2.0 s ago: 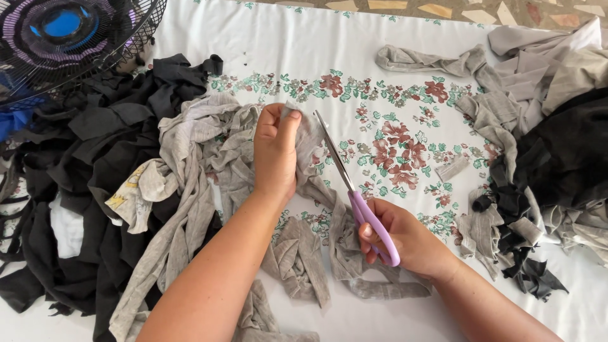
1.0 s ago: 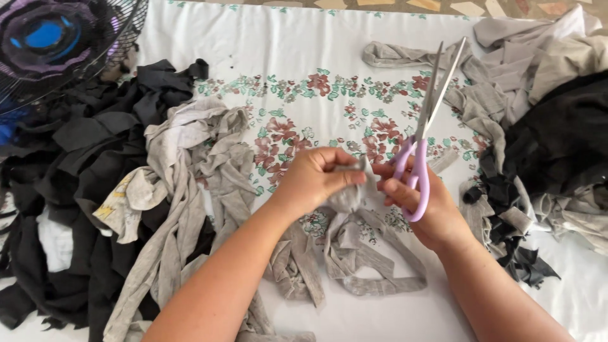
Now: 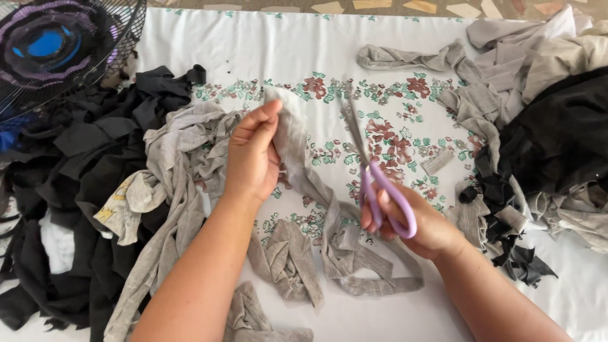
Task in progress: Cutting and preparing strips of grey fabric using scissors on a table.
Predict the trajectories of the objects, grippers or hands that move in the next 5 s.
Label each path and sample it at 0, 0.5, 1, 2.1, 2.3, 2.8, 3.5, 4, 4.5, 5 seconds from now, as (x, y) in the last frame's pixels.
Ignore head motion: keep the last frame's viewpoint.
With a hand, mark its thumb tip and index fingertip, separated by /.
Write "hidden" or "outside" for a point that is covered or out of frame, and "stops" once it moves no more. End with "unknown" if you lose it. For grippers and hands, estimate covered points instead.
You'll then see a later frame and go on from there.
scissors with lilac handles: (370, 168) (344, 186) (350, 183) (361, 187) (364, 185) (377, 190) (388, 198) (390, 201) (388, 204) (386, 207)
long grey fabric strip: (309, 181) (305, 182) (309, 184) (307, 186) (309, 185) (310, 190) (317, 197) (320, 204) (322, 208) (325, 213)
left hand: (271, 118)/(273, 107) (307, 130)/(297, 103) (310, 133)/(297, 97) (319, 142)/(305, 95) (324, 150)/(306, 92) (315, 138)/(302, 91) (327, 172)/(317, 100) (328, 186)/(320, 108) (331, 194)/(328, 118) (333, 201)/(331, 120)
right hand: (383, 193)/(366, 192) (357, 220)/(344, 219) (354, 212)/(351, 220) (373, 217)/(365, 219) (378, 215)/(368, 216) (388, 220)/(389, 216) (401, 230)/(411, 219) (402, 234)/(411, 220) stops

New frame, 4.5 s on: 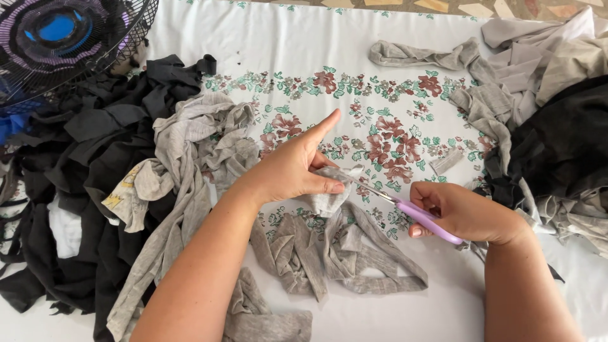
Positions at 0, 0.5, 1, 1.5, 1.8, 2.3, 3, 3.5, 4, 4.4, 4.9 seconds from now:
scissors with lilac handles: (397, 202) (395, 205) (413, 148) (409, 147) (369, 176) (363, 178) (365, 178) (364, 175) (432, 137) (447, 135) (436, 140)
long grey fabric strip: (331, 204) (333, 209) (339, 194) (342, 196) (329, 186) (326, 187) (326, 187) (326, 188) (358, 210) (357, 199) (361, 208)
left hand: (340, 190)/(339, 112) (342, 197)/(341, 115) (352, 152)/(337, 109) (361, 158)/(357, 148) (318, 115)/(318, 108) (316, 114)/(314, 109) (323, 121)/(322, 116) (327, 125)/(327, 123) (380, 187)/(374, 174) (368, 170)/(366, 171) (375, 178)/(371, 173)
right hand: (406, 235)/(419, 221) (406, 235)/(420, 222) (387, 191)/(385, 174) (385, 190)/(388, 172) (368, 214)/(367, 195) (358, 213)/(373, 205) (361, 211)/(373, 207) (360, 210)/(373, 207) (388, 182)/(397, 164) (397, 176)/(411, 164) (387, 189)/(399, 169)

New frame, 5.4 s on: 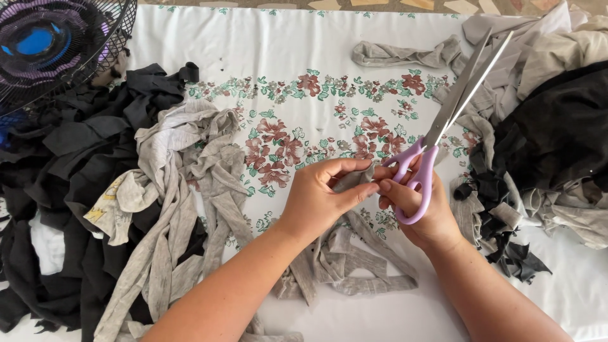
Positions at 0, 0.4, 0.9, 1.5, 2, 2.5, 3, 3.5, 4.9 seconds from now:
scissors with lilac handles: (433, 138) (437, 138) (414, 158) (364, 164) (360, 166) (359, 170) (388, 138) stops
long grey fabric strip: (348, 219) (348, 219) (347, 217) (323, 203) (326, 202) (327, 203) (330, 201) (352, 216) (359, 222)
left hand: (371, 188)/(369, 168) (365, 183)/(369, 172) (363, 177)/(359, 158) (324, 144)/(305, 132) (327, 145)/(303, 142) (327, 144)/(302, 141) (327, 148)/(314, 134) (366, 184)/(349, 174) (367, 186)/(359, 151)
right hand: (385, 184)/(386, 166) (385, 183)/(398, 160) (373, 189)/(399, 172) (357, 202)/(382, 172) (354, 203)/(381, 180) (352, 199)/(374, 189) (404, 168)/(425, 146) (382, 184)/(381, 175) (376, 189)/(378, 181)

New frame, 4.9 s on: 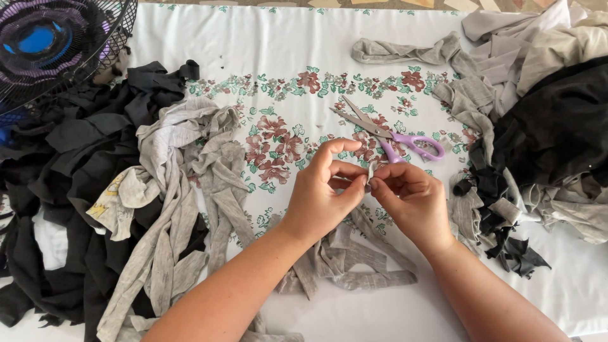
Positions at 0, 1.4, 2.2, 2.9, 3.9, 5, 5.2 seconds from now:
scissors with lilac handles: (385, 135) (385, 135) (385, 135) (398, 131) (390, 136) (333, 177) (334, 178)
long grey fabric strip: (357, 217) (350, 173) (332, 171) (271, 158) (239, 152) (229, 151) (229, 151)
left hand: (365, 181)/(356, 146) (367, 174)/(346, 121) (313, 175)/(319, 158) (336, 159)/(341, 151) (302, 120)/(300, 101) (287, 111)/(284, 113) (283, 110)/(281, 112)
right hand: (374, 184)/(376, 176) (423, 154)/(399, 162) (380, 170)/(368, 182) (402, 156)/(407, 134) (415, 164)/(421, 151) (370, 204)/(342, 215) (375, 206)/(343, 219)

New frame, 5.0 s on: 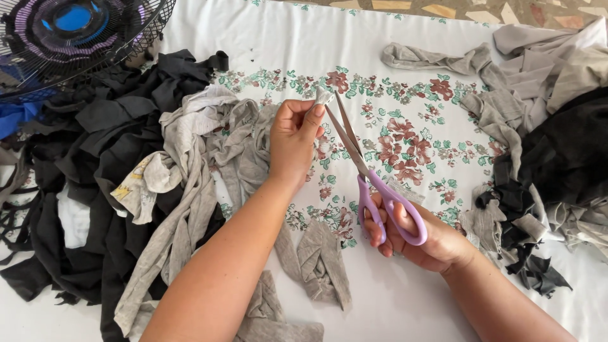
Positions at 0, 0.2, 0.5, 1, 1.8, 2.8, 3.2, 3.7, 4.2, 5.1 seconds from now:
scissors with lilac handles: (366, 174) (367, 175) (366, 172) (390, 155) (503, 139) (464, 137) (462, 137) (467, 137) (460, 137) (461, 140)
long grey fabric strip: (258, 143) (259, 142) (259, 143) (279, 142) (311, 152) (322, 157) (327, 160) (322, 159) (323, 158) (329, 161)
left hand: (319, 107)/(315, 110) (316, 106)/(312, 108) (323, 108)/(318, 111) (358, 135)/(353, 137) (376, 156)/(380, 162) (384, 169)/(390, 171) (406, 198)/(394, 178) (381, 168)/(383, 177) (388, 179)/(391, 182) (400, 178)/(397, 155)
right hand: (400, 203)/(367, 214) (406, 205)/(369, 218) (403, 202)/(369, 216) (442, 201)/(375, 204) (444, 166)/(471, 153) (408, 182)/(418, 164) (406, 182)/(418, 166) (409, 178)/(426, 161) (406, 181)/(416, 171) (409, 183)/(416, 166)

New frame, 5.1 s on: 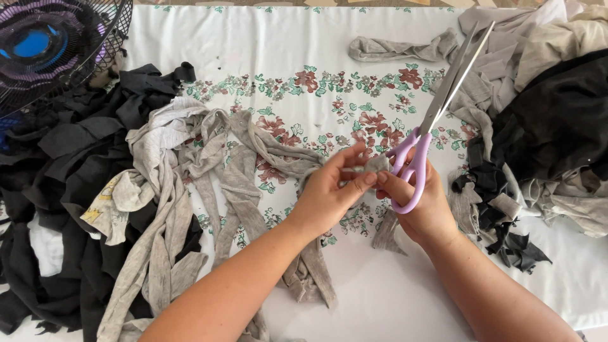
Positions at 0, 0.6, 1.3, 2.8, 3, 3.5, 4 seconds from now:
scissors with lilac handles: (426, 129) (401, 132) (333, 178) (350, 177) (350, 178) (357, 177) (370, 159)
long grey fabric strip: (299, 161) (326, 181) (306, 174) stops
left hand: (369, 173)/(366, 149) (339, 152)/(335, 147) (301, 122)/(288, 96) (306, 124)/(283, 92) (297, 117)/(277, 93) (306, 127)/(291, 98) (310, 132)/(292, 98)
right hand: (382, 176)/(388, 158) (371, 178)/(374, 165) (339, 214)/(338, 211) (356, 206)/(360, 212) (355, 208)/(360, 213) (365, 208)/(371, 210) (365, 194)/(370, 191)

